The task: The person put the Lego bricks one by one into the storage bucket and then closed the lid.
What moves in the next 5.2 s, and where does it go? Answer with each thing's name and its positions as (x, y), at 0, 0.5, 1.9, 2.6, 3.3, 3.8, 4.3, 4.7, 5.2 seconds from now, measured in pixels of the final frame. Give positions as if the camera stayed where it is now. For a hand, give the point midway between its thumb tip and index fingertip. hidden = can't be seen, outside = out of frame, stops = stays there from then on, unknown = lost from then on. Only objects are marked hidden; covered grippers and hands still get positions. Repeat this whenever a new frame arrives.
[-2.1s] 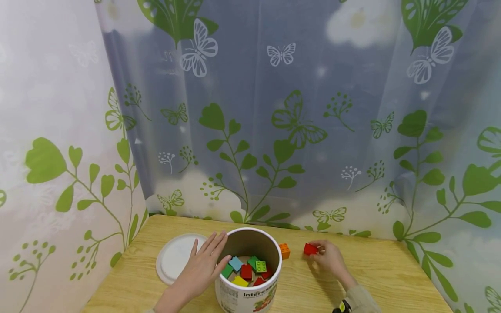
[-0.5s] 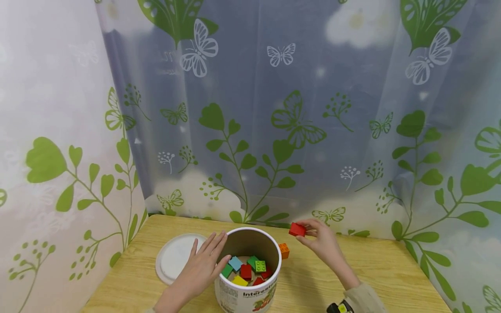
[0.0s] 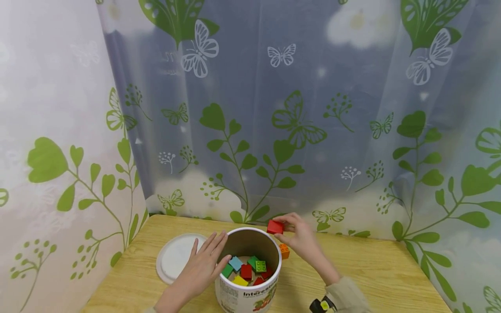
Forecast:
red Lego brick: (276, 227) (252, 236) (239, 259) stops
orange Lego brick: (284, 251) (284, 251) (284, 251) (284, 251) (284, 251) (284, 251) (285, 249) (286, 248) (289, 240)
right hand: (273, 225) (251, 233) (242, 240) (265, 224) (278, 226) (279, 239) (281, 246) (282, 246) (285, 236)

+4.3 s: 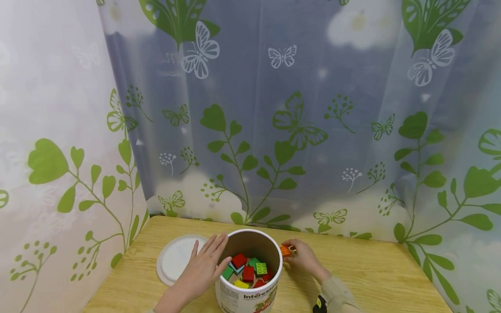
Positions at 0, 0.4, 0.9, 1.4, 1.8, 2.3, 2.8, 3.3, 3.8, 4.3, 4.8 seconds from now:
orange Lego brick: (286, 250) (287, 250) (290, 242) (289, 237) (289, 232) (274, 229) (253, 236) (246, 249) (243, 252) hidden hidden
right hand: (281, 247) (283, 248) (286, 238) (286, 234) (285, 230) (271, 227) (251, 233) (244, 245) (243, 247) (244, 239) (247, 232)

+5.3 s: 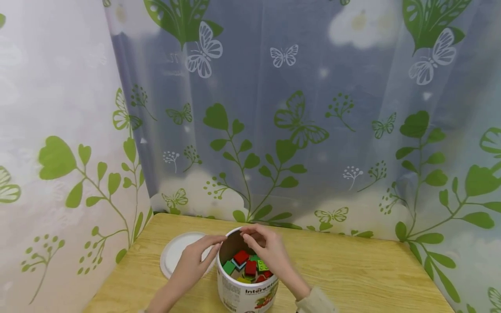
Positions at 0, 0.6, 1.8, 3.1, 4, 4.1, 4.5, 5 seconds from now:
round white bucket lid: (186, 256) (186, 256) (180, 267) (163, 289) (157, 259) (157, 257) (168, 246) (198, 236)
left hand: (225, 237) (181, 237) (156, 261) (144, 270) (135, 241) (135, 238) (144, 230) (173, 221)
right hand: (242, 229) (210, 243) (184, 278) (194, 282) (193, 250) (194, 247) (205, 236) (233, 227)

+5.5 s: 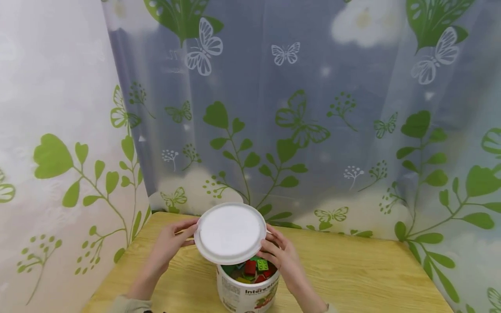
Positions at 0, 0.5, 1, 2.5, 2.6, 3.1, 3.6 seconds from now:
round white bucket lid: (230, 233) (249, 235) (254, 234) (251, 241) (250, 246) (248, 252) hidden
left hand: (202, 219) (219, 221) (223, 222) (222, 225) (222, 228) (222, 236) unknown
right hand: (263, 227) (280, 229) (286, 227) (282, 232) (281, 236) (279, 245) unknown

